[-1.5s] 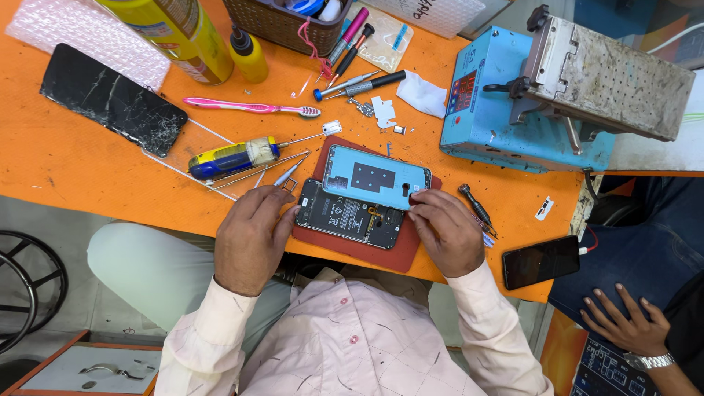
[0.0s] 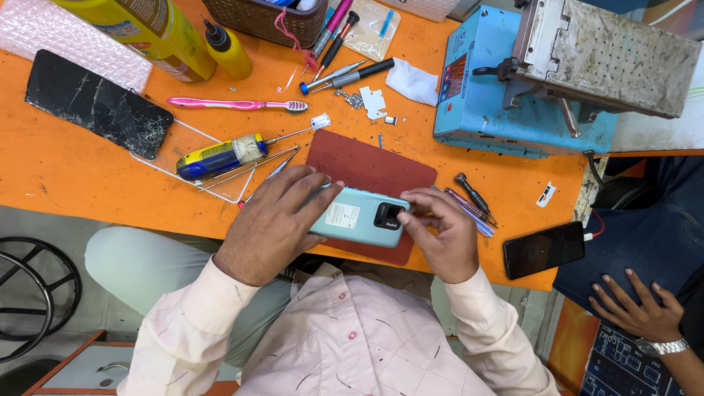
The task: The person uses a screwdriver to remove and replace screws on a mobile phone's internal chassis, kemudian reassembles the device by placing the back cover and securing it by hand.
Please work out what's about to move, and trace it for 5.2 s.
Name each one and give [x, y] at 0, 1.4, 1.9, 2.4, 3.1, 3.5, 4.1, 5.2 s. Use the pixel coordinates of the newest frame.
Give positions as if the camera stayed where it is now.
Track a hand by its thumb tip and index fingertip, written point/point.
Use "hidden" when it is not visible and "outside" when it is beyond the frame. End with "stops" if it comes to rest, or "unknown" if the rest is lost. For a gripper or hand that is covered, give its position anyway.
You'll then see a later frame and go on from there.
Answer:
teal smartphone: [345, 218] [345, 209] [342, 211] [341, 213] [395, 214] [387, 215] [390, 232] [392, 213]
teal phone back cover: [348, 216] [345, 208] [343, 210] [341, 212] [395, 211] [387, 211] [390, 231] [392, 217]
left hand: [316, 237]/[340, 184] [321, 235]/[335, 188] [356, 249]/[368, 226] [362, 253]/[374, 232] [374, 227]/[372, 205] [366, 229]/[371, 200] [366, 237]/[371, 219] [373, 226]/[375, 197]
right hand: [402, 218]/[404, 196] [380, 247]/[395, 190] [381, 241]/[398, 192] [380, 243]/[397, 195] [411, 220]/[417, 200] [399, 225]/[401, 193] [414, 244]/[407, 193] [410, 236]/[405, 199]

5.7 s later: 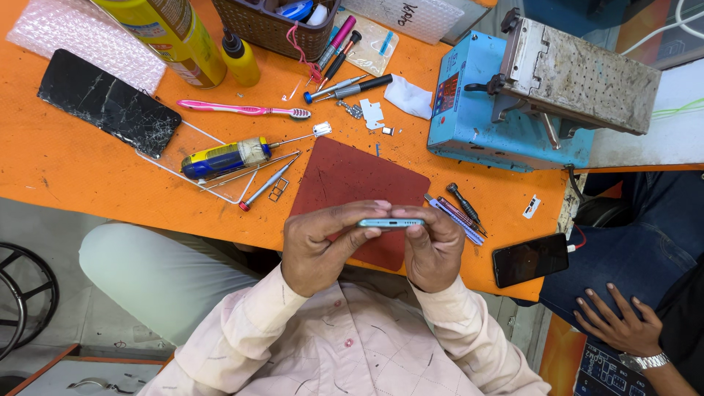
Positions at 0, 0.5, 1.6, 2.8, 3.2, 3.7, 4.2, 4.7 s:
teal smartphone: [392, 222] [352, 228] [355, 228] [376, 239] [363, 219] [351, 221] [342, 219] [332, 221]
teal phone back cover: [392, 223] [352, 230] [355, 236] hidden [363, 217] [351, 220] [342, 219] [332, 220]
cracked glass screen protector: hidden hidden [354, 225] [376, 240] hidden hidden hidden hidden
left hand: [374, 230]/[380, 210] [345, 233]/[347, 212] [330, 246]/[329, 233] [344, 263]/[354, 256] [322, 245]/[327, 217] [327, 227]/[328, 208] [327, 227]/[326, 210] [321, 227]/[318, 209]
right hand: [413, 229]/[402, 216] [349, 255]/[357, 220] [379, 248]/[378, 221] [407, 235]/[408, 196] [389, 230]/[397, 218] [370, 226]/[368, 209] [348, 227]/[347, 206] [337, 225]/[336, 206]

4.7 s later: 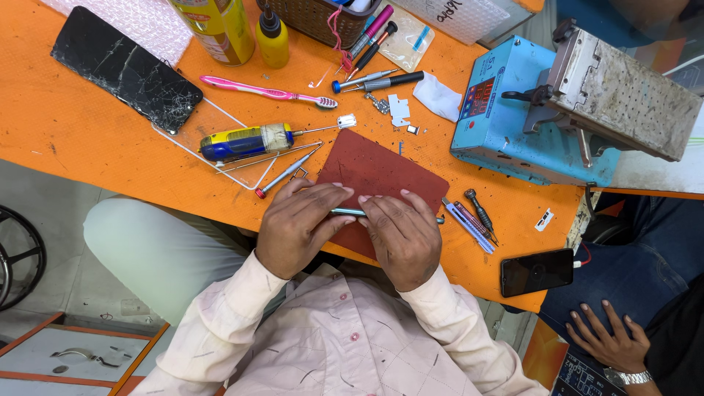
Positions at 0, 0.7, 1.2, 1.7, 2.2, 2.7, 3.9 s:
teal smartphone: [359, 213] [425, 233] [412, 226] [405, 222] [410, 220] [414, 221] [372, 206]
teal phone back cover: [359, 212] [425, 232] [412, 226] [405, 213] hidden hidden hidden
left hand: [346, 219]/[345, 199] [294, 190]/[300, 169] [296, 182]/[301, 173] [384, 193]/[373, 181] [398, 203]/[387, 193] [393, 209]/[387, 202] [354, 223]/[345, 203]
right hand: [362, 217]/[365, 198] [437, 243]/[452, 230] [446, 209]/[434, 199] [426, 207]/[424, 195] [423, 212]/[421, 197] [413, 215]/[418, 200] [373, 220]/[377, 192]

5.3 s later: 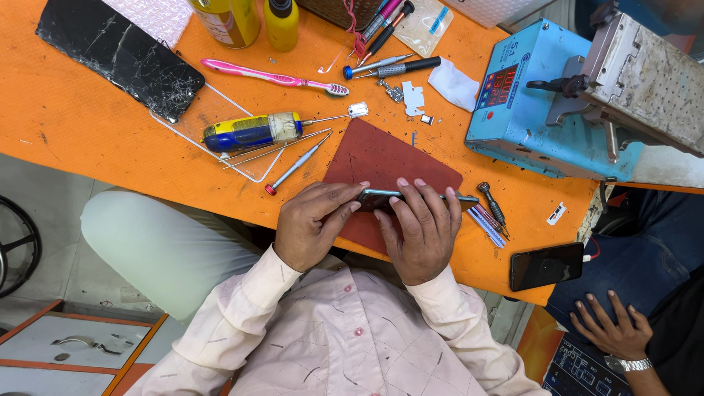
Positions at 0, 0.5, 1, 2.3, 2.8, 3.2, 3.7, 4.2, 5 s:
teal smartphone: [412, 200] [411, 200] [410, 201] [409, 207] [402, 202] [398, 199] [393, 195] [393, 195] [389, 204]
lavender utility knife: [484, 225] [484, 225] [484, 225] [484, 225] [484, 225] [476, 224] [444, 254] [356, 232] [299, 197]
cracked glass screen protector: hidden hidden hidden [408, 211] [402, 203] [398, 199] [393, 195] [393, 195] [389, 206]
left hand: [354, 207]/[362, 183] [352, 207]/[362, 186] [352, 208]/[363, 187] [356, 213]/[357, 194] [350, 212]/[353, 182] [350, 211]/[347, 179] [369, 233]/[377, 222] [353, 244]/[358, 230] [339, 203]/[354, 188]
right hand: [380, 211]/[395, 201] [376, 214]/[396, 203] [372, 218]/[388, 205] [386, 227]/[417, 216] [470, 234]/[483, 227] [478, 232]/[487, 223] [441, 257]/[449, 253] [366, 248]/[370, 231] [370, 231]/[389, 179]

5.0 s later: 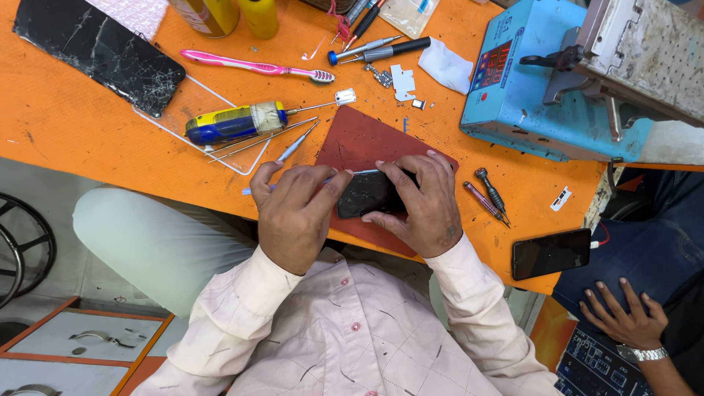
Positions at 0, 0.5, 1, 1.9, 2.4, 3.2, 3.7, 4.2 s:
teal smartphone: [385, 191] [389, 192] [391, 196] [390, 196] [393, 198] [396, 202] stops
lavender utility knife: [288, 186] [308, 185] [307, 189] [328, 202] hidden hidden hidden hidden
cracked glass screen protector: [385, 194] [389, 194] [391, 199] [390, 198] [393, 201] [394, 204] stops
left hand: [331, 191]/[345, 175] [352, 197]/[358, 175] [352, 201]/[362, 182] [336, 198]/[335, 184] [347, 206]/[341, 197] [342, 215]/[339, 207] [332, 216]/[335, 202] [330, 208]/[337, 193]
right hand: [366, 220]/[383, 166] [368, 220]/[384, 166] [367, 223]/[389, 175] [365, 221]/[389, 173] [369, 221]/[391, 178] [368, 215]/[395, 195] [368, 218]/[397, 204] [365, 214]/[378, 201]

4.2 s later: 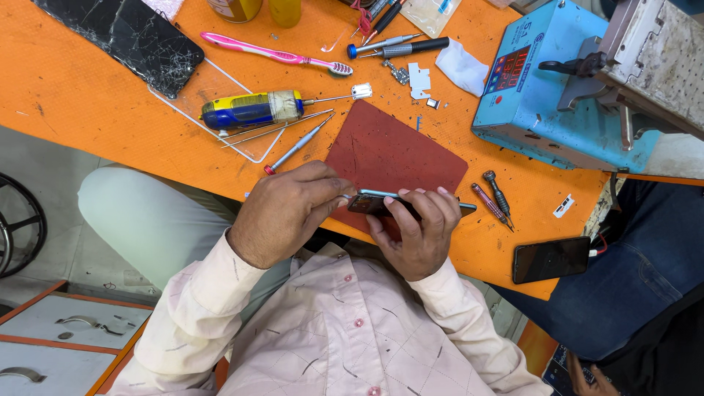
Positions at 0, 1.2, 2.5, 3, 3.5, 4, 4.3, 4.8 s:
teal smartphone: [405, 205] [405, 203] [405, 205] [404, 206] [410, 229] [424, 238] [432, 249] [424, 239]
teal phone back cover: [405, 198] [405, 200] [405, 203] [408, 214] [410, 229] [424, 238] [432, 249] [422, 239]
cracked glass screen protector: [400, 209] [396, 209] [401, 210] [401, 214] [423, 224] [439, 234] [446, 243] [447, 239]
left hand: [341, 204]/[350, 189] [341, 208]/[349, 192] [344, 199]/[357, 184] [352, 205]/[369, 187] [368, 236]/[415, 187] [398, 267]/[446, 201] [407, 274]/[451, 213] [400, 267]/[443, 197]
right hand: [373, 213]/[389, 200] [372, 216]/[387, 201] [373, 218]/[384, 200] [368, 220]/[388, 195] [383, 261]/[435, 193] [407, 284]/[441, 192] [439, 265]/[444, 204] [455, 255]/[455, 203]

